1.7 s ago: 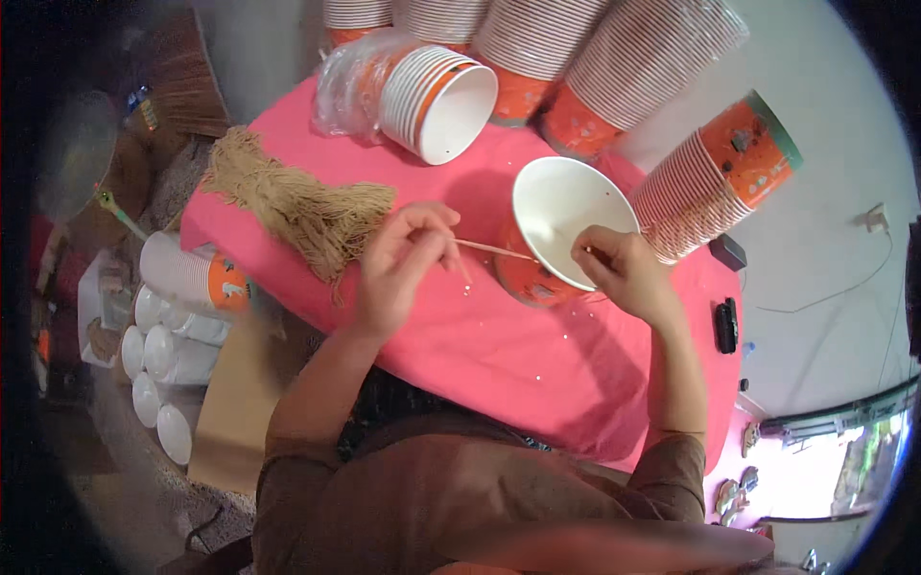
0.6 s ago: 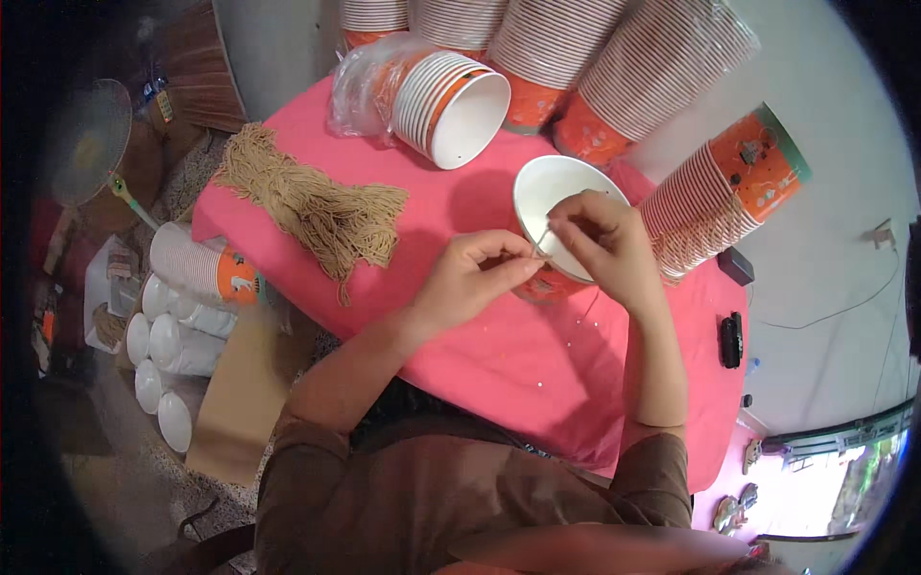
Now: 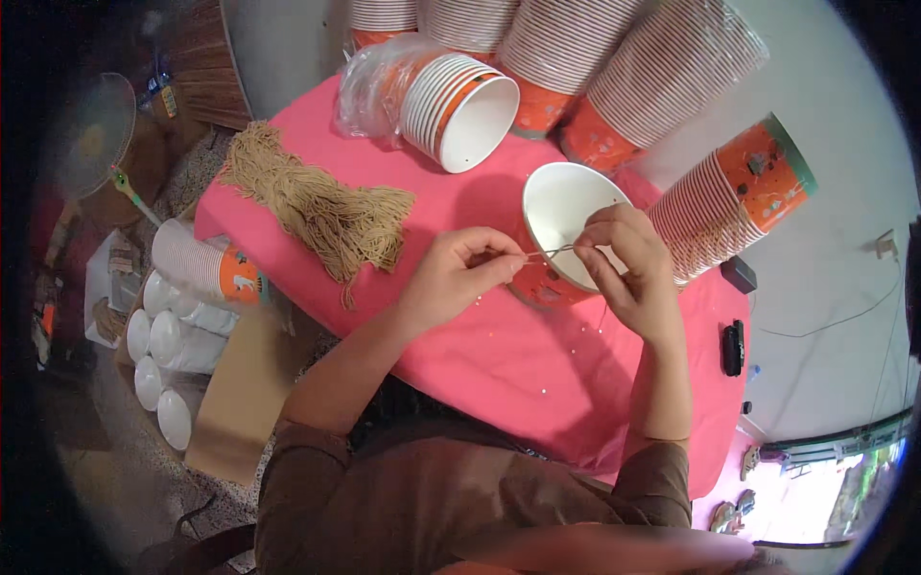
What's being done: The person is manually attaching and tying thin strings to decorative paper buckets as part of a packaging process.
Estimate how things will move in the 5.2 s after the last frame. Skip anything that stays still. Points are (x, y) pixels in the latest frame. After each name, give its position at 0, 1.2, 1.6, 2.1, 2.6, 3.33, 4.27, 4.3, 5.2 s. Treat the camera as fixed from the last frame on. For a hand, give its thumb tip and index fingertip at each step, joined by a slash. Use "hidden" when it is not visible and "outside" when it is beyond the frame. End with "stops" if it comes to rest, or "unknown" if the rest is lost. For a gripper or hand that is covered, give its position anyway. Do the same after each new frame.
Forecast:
thin tan string: (551, 252) (567, 257) (546, 293) (536, 297) (530, 298) (541, 288) (538, 293) (538, 293) (545, 287)
left hand: (516, 263)/(521, 262) (521, 270)/(529, 268) (529, 264)/(537, 259) (535, 263)/(532, 259) (514, 250)/(519, 251) (524, 251)/(531, 248) (534, 262)/(537, 257) (534, 263)/(539, 257) (529, 252)/(533, 249)
right hand: (585, 249)/(590, 245) (598, 252)/(601, 250) (556, 264)/(562, 253) (551, 259)/(560, 263) (531, 273)/(546, 253) (563, 250)/(564, 243) (568, 260)/(570, 251) (568, 260)/(570, 251) (573, 261)/(578, 256)

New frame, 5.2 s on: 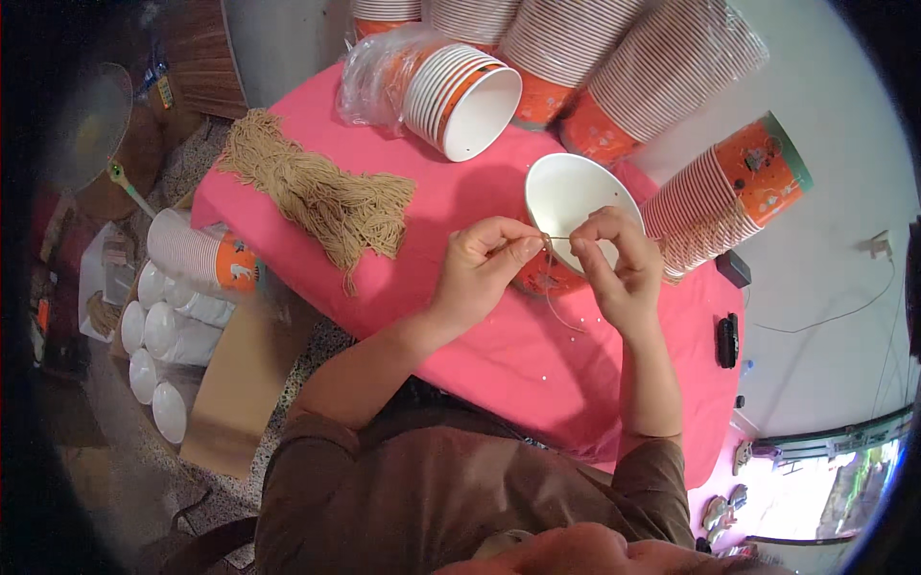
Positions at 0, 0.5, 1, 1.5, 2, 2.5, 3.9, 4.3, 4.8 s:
orange paper bucket: (576, 224) (576, 224) (576, 224) (576, 224) (576, 224) (576, 224) (596, 229) (590, 223) (585, 220)
thin tan string: (548, 273) (545, 260) (542, 285) (544, 277) (514, 324) (513, 323) (504, 319) (551, 283) (687, 299)
left hand: (532, 239)/(536, 236) (519, 253)/(522, 236) (524, 292)/(530, 294) (535, 287)/(536, 296) (542, 258)/(539, 268) (559, 266)/(560, 273) (555, 242)/(556, 245) (517, 276)/(525, 266) (548, 241)/(544, 221)
right hand: (576, 248)/(582, 243) (551, 282)/(561, 270) (545, 320)/(549, 311) (528, 338)/(539, 336) (495, 407)/(496, 401) (498, 394)/(499, 386) (474, 404)/(475, 395) (578, 362)/(579, 354) (735, 258)/(730, 238)

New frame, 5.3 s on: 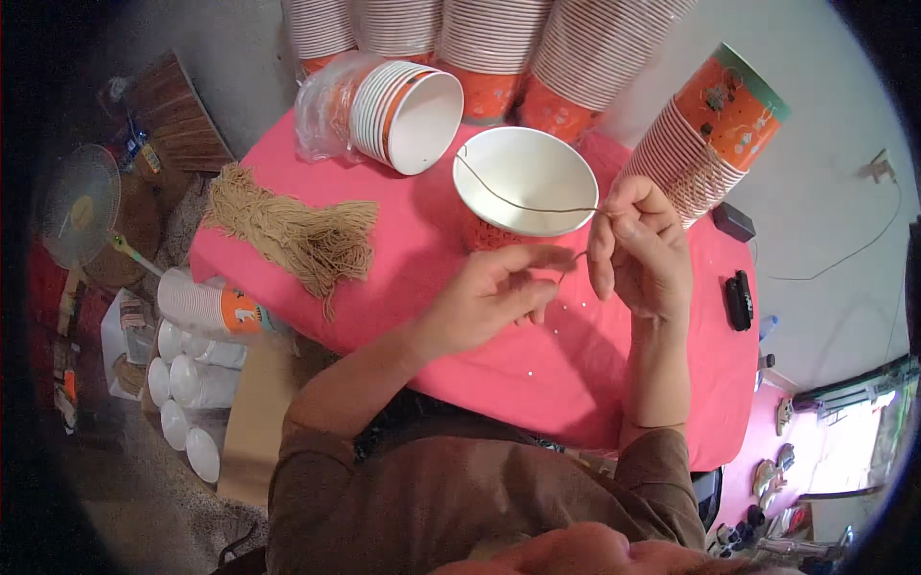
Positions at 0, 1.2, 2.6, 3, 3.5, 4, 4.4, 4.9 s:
orange paper bucket: (525, 194) (528, 195) (571, 207) (572, 209) (572, 208) (556, 216) (548, 212) (531, 218)
thin tan string: (540, 210) (566, 226) (549, 209) (551, 210) (550, 209) (550, 212) (547, 205) (533, 239)
left hand: (548, 281)/(561, 280) (535, 275)/(536, 244) (492, 291)/(513, 268) (493, 292)/(511, 271) (496, 291)/(512, 271) (502, 255)/(513, 235) (504, 265)/(501, 254) (492, 219)/(497, 207)
right hand: (629, 215)/(616, 199) (600, 220)/(600, 220) (554, 280)/(566, 272) (564, 279)/(562, 273) (554, 283)/(556, 278) (545, 285)/(531, 264) (536, 266)/(529, 251) (561, 234)/(554, 225)

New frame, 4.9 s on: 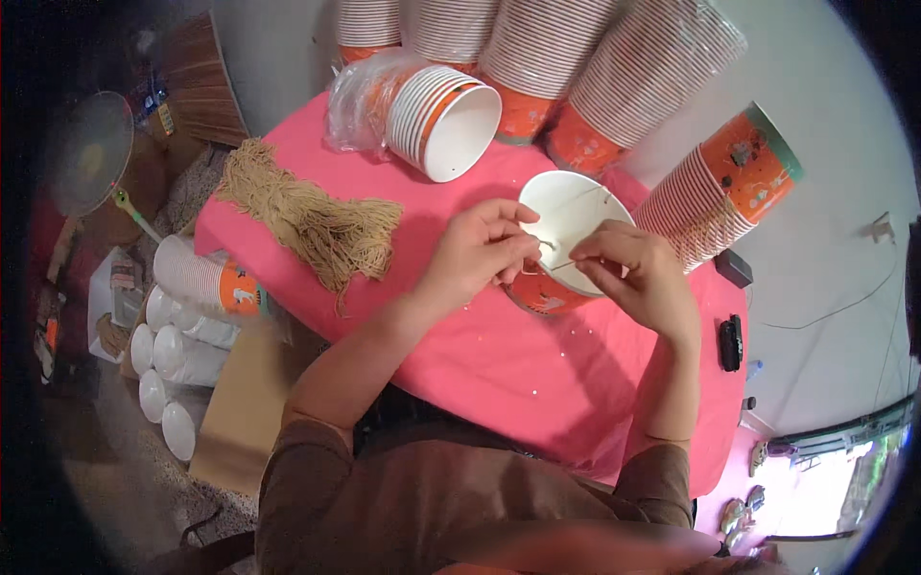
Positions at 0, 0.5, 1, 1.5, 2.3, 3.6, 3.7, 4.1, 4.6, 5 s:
thin tan string: (564, 263) (558, 240) (570, 253) (553, 263) (547, 257) (552, 255) (552, 255) (552, 255) (555, 251) (549, 257)
left hand: (527, 238)/(532, 227) (546, 253)/(551, 262) (531, 271)/(536, 262) (541, 271)/(549, 268) (536, 255)/(534, 254) (527, 256)/(535, 254) (526, 255)/(533, 253) (522, 254)/(526, 255) (518, 269)/(520, 270) (507, 259)/(506, 245)
right hand: (591, 263)/(586, 253) (578, 251)/(571, 228) (601, 256)/(608, 251) (561, 264)/(569, 258) (551, 258)/(557, 259) (574, 253)/(573, 249) (575, 254)/(575, 249) (581, 253)/(581, 252) (583, 242)/(581, 238) (575, 251)/(575, 244)

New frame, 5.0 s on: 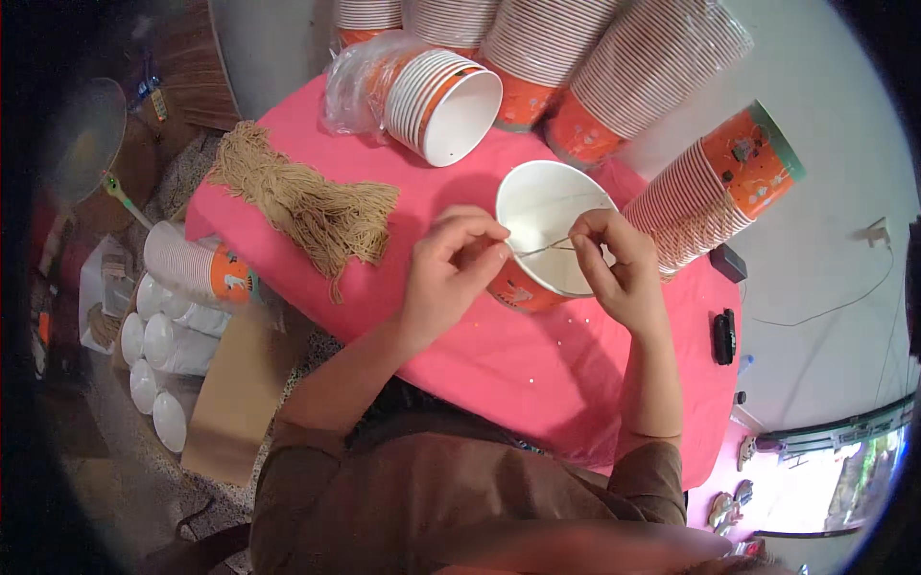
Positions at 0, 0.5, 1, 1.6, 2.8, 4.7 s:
orange paper bucket: (551, 236) (551, 236) (551, 236) (551, 236) (551, 236) (596, 257)
thin tan string: (551, 246) (522, 273) (509, 278) (546, 307) (512, 314) (623, 286)
left hand: (509, 246)/(508, 232) (503, 279)/(507, 269) (507, 294)/(517, 299) (491, 253)/(498, 262) (513, 283)/(517, 292) (533, 259)/(555, 240)
right hand: (578, 240)/(578, 234) (539, 292)/(549, 273) (540, 321)/(532, 306) (588, 357)/(590, 346) (520, 366)/(512, 349) (590, 342)/(595, 330)

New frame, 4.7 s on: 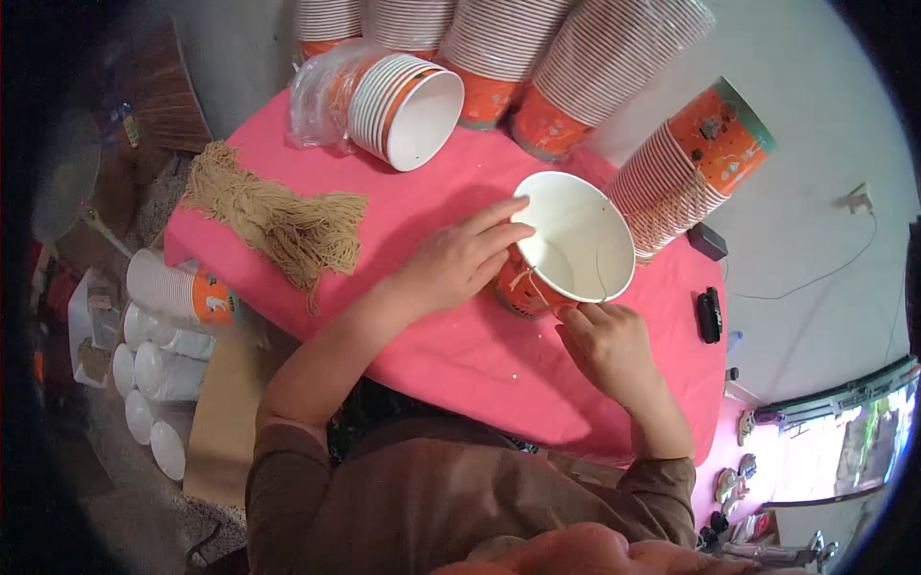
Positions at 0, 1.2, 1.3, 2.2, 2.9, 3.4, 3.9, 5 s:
orange paper bucket: (566, 246) (759, 132) (783, 115) (737, 129) (724, 133) stops
thin tan string: (599, 273) hidden hidden (758, 158) (740, 169) (739, 172) (710, 189) hidden
orange paper bucket: (423, 119) (423, 119) (423, 119) (423, 119) (423, 119) (423, 119) (423, 119) (475, 169)
left hand: (504, 254)/(524, 233) (460, 229)/(465, 224) (459, 230)/(465, 227) (462, 249)/(464, 245) (462, 252)/(464, 247) (464, 249)/(467, 246) (480, 254)/(482, 249) (407, 183)/(391, 157)
right hand: (570, 332)/(574, 320) (849, 159)/(840, 139) (868, 137)/(853, 123) (796, 121)/(788, 134) (782, 125)/(778, 143) (781, 133)/(772, 148) (706, 250)/(715, 260) (513, 225)/(518, 213)

